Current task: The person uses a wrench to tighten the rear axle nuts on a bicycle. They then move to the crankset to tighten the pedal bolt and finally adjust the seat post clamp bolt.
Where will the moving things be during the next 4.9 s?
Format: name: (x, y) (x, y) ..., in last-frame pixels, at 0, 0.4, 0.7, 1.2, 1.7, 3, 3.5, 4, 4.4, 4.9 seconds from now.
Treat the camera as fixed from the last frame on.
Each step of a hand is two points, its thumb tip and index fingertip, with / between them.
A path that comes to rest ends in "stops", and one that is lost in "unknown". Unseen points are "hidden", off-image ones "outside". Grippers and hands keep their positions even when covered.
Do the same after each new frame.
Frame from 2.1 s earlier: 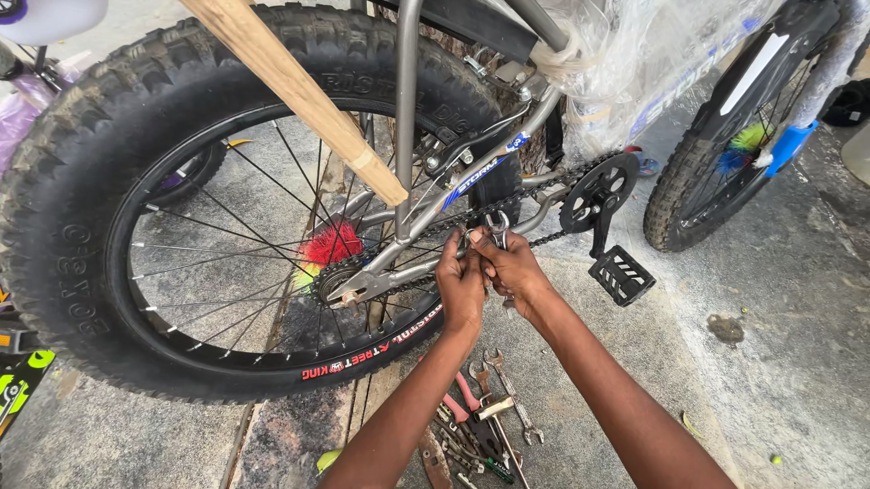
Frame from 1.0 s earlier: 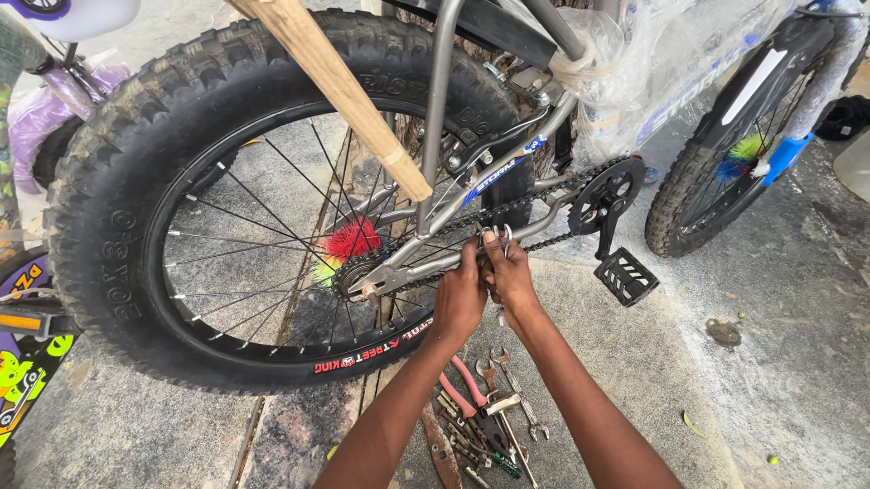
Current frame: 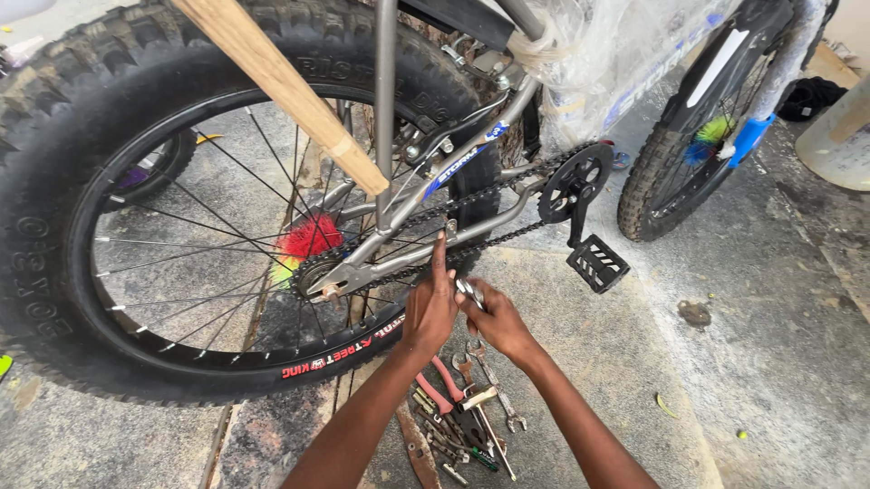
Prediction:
silver open-ended wrench: (472, 297) (550, 349) (565, 367) (623, 236) (604, 222) (594, 228) (607, 232) (611, 223) stops
black bicycle pedal on crank: (597, 264) (597, 264) (597, 264) (597, 264) (597, 264) (597, 264) (607, 266) (593, 264) (618, 255) (611, 250)
left hand: (450, 284)/(430, 234) (501, 301)/(499, 294) (538, 277)/(539, 264) (569, 275)/(571, 280) (559, 277)/(564, 280) (586, 272)/(580, 274) (605, 264)/(597, 263) (585, 268)/(579, 272) (623, 248)/(615, 246) (640, 251)/(634, 251)
right hand: (458, 299)/(461, 287) (537, 331)/(536, 315) (563, 365)/(559, 370) (612, 238)/(616, 245) (604, 225)/(610, 234) (579, 237)/(586, 234) (610, 236)/(598, 238) (606, 233)/(598, 234) (607, 233)/(597, 233) (614, 247)/(595, 229)

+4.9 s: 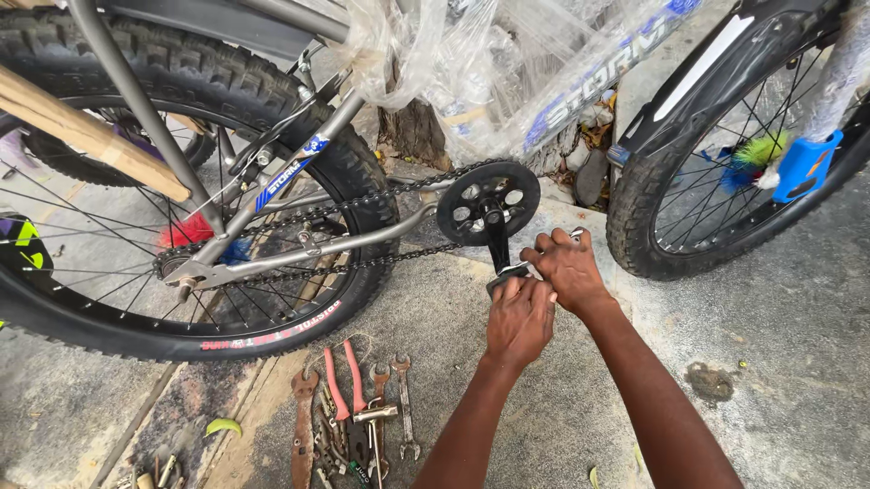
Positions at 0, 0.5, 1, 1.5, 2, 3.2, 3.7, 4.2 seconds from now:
silver open-ended wrench: (546, 253) (542, 256) (537, 257) (540, 254) (538, 201) (571, 268) (525, 256) (540, 265)
black bicycle pedal on crank: (515, 288) (513, 289) (509, 290) (511, 287) (510, 293) (519, 310) stops
left hand: (553, 296)/(546, 293) (550, 294)/(542, 293) (546, 296)/(538, 300) (547, 295)/(541, 297) (548, 298)/(541, 297) (533, 262)/(548, 255) (493, 272)/(492, 270) (492, 285)/(491, 287)
right hand: (549, 284)/(528, 259) (552, 259)/(535, 253) (543, 269)/(530, 260) (544, 267)/(531, 257) (543, 208)/(542, 211) (594, 271)/(583, 269) (543, 273)/(550, 273) (523, 273)/(520, 270)

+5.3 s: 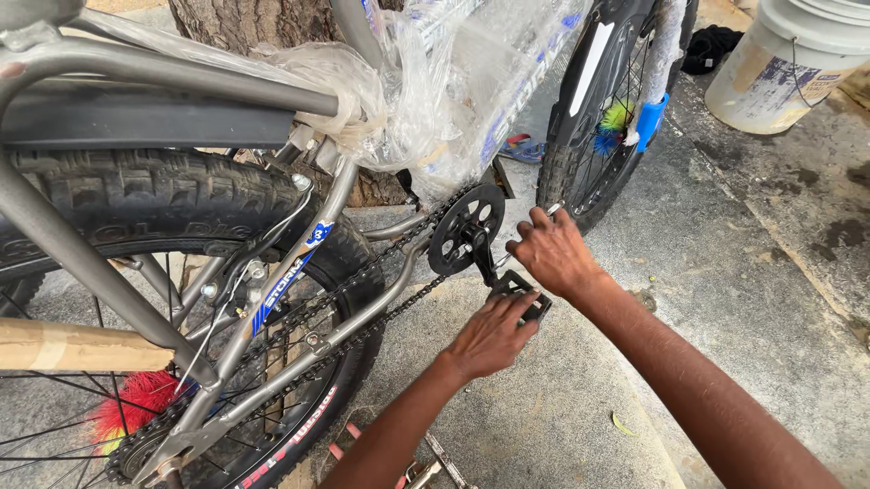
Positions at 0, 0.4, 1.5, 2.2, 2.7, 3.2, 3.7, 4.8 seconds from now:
silver open-ended wrench: (526, 238) (508, 253) (521, 259) (528, 260) (527, 237) (496, 273) (508, 270) (554, 267)
black bicycle pedal on crank: (519, 299) (508, 295) (503, 297) (509, 297) (517, 302) (502, 304) (504, 305) (522, 302)
left hand: (518, 325)/(523, 326) (541, 321)/(547, 305) (538, 326)/(543, 319) (539, 324)/(542, 317) (534, 336)/(536, 330) (526, 341)/(531, 332) (531, 342)/(541, 328) (543, 337)/(541, 334)
right hand: (526, 254)/(520, 252) (518, 275)/(524, 272) (510, 277)/(504, 276) (537, 267)/(523, 256) (538, 245)/(532, 237) (506, 276)/(521, 276) (515, 278)/(519, 270) (549, 270)/(544, 274)

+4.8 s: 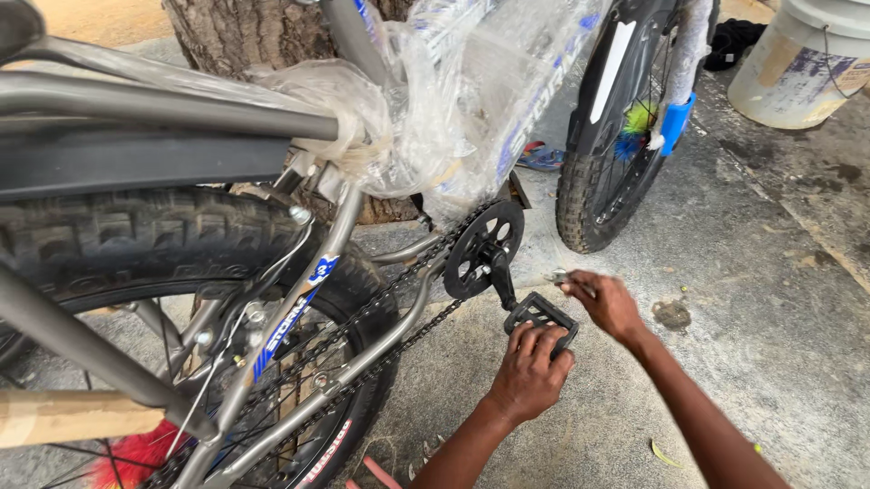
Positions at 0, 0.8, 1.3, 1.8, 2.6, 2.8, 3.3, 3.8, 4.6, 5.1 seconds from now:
silver open-ended wrench: (574, 284) (520, 282) (539, 276) (541, 273) (543, 270) stops
left hand: (564, 362)/(562, 358) (557, 368)/(565, 351) (560, 364)/(559, 357) (560, 362)/(556, 361) (557, 371)/(552, 366) (551, 374)/(548, 369) (542, 376)/(542, 376) (547, 373)/(542, 371) (551, 391)/(548, 384) (568, 337)/(563, 336)
right hand: (569, 288)/(563, 291) (525, 308)/(518, 290) (536, 288)/(521, 282) (533, 283)/(523, 267) (534, 278)/(521, 259) (533, 282)/(522, 262) (547, 283)/(540, 273) (547, 272)/(550, 260) (530, 278)/(538, 274) (532, 281)/(535, 279)

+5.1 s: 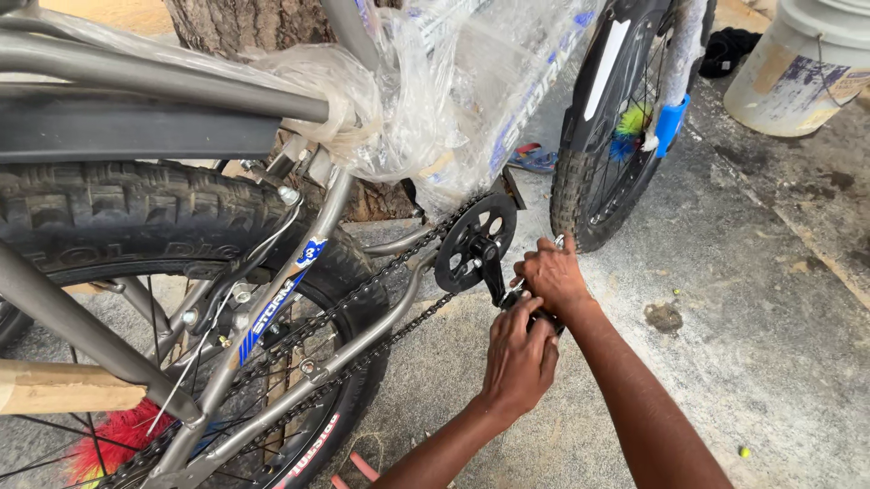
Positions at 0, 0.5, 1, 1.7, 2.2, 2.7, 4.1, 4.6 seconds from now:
silver open-ended wrench: (537, 269) (535, 269) (539, 266) (552, 251) (553, 246) (552, 246) (547, 252) (579, 200)
black bicycle pedal on crank: (534, 314) (533, 325) (533, 315) (549, 301) (551, 302) (551, 309) (546, 304) (558, 312)
left hand: (554, 338)/(549, 337) (510, 360)/(507, 355) (534, 345)/(531, 337) (515, 351)/(522, 348) (551, 336)/(552, 324) (539, 360)/(539, 351) (566, 354)/(563, 332) (544, 427)/(546, 406)
right hand: (523, 282)/(525, 280) (515, 275)/(525, 273) (528, 267)/(526, 269) (554, 264)/(541, 257) (546, 260)/(537, 259) (553, 263)/(540, 261) (544, 263)/(537, 257) (576, 217)/(572, 201)

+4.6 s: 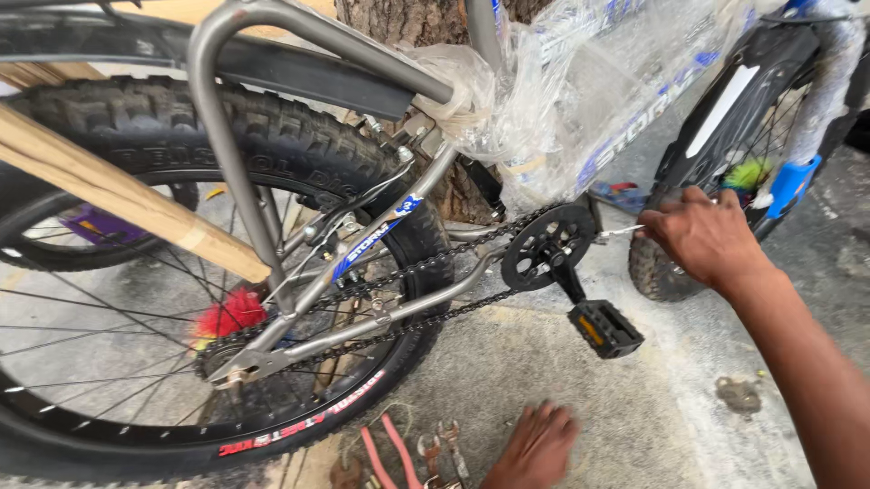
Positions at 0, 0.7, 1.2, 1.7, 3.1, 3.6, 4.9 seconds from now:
silver open-ended wrench: (652, 224) (681, 344) (697, 414) (633, 287) (612, 276) (604, 271) hidden
black bicycle pedal on crank: (605, 329) (609, 317) (598, 319) (597, 322) (597, 318) (595, 317) (585, 319)
left hand: (564, 444)/(571, 424) (637, 363)/(641, 352) (645, 364)/(649, 337) (681, 357)/(668, 311) (653, 374)/(655, 334) (650, 363)/(652, 331) (649, 362)/(644, 340)
right hand: (646, 240)/(646, 224) (628, 378)/(634, 375) (690, 430)/(698, 417) (631, 300)/(621, 286) (615, 284)/(606, 288) (603, 269)/(604, 277) (606, 298)/(607, 277)

